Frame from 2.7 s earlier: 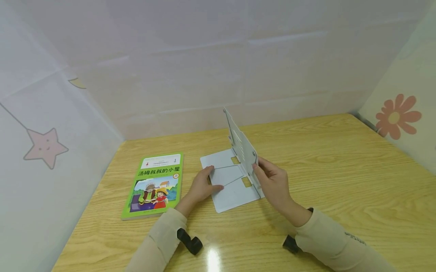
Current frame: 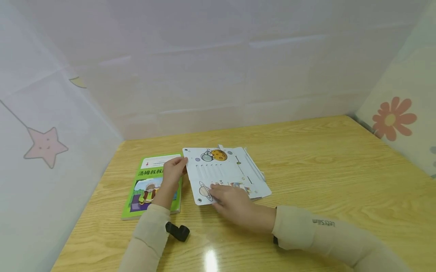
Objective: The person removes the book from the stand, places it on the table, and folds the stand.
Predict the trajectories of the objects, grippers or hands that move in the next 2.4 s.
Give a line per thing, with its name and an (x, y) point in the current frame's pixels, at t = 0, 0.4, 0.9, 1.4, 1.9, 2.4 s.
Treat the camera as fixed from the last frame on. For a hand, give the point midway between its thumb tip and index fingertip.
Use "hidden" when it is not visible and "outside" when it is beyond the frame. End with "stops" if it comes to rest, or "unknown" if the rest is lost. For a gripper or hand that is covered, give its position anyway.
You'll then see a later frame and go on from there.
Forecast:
left hand: (191, 158) (191, 163) (191, 169) (192, 174) stops
right hand: (214, 199) (212, 202) (213, 206) (214, 208) (219, 202) (259, 169)

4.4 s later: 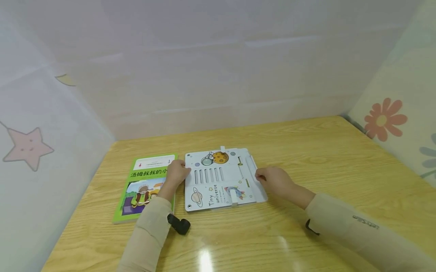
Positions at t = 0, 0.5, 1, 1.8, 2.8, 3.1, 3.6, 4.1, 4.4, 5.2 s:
right hand: (263, 180) (259, 184) (255, 186) (255, 188) (242, 190) (236, 199) (235, 199) (235, 200) (235, 199) (231, 179)

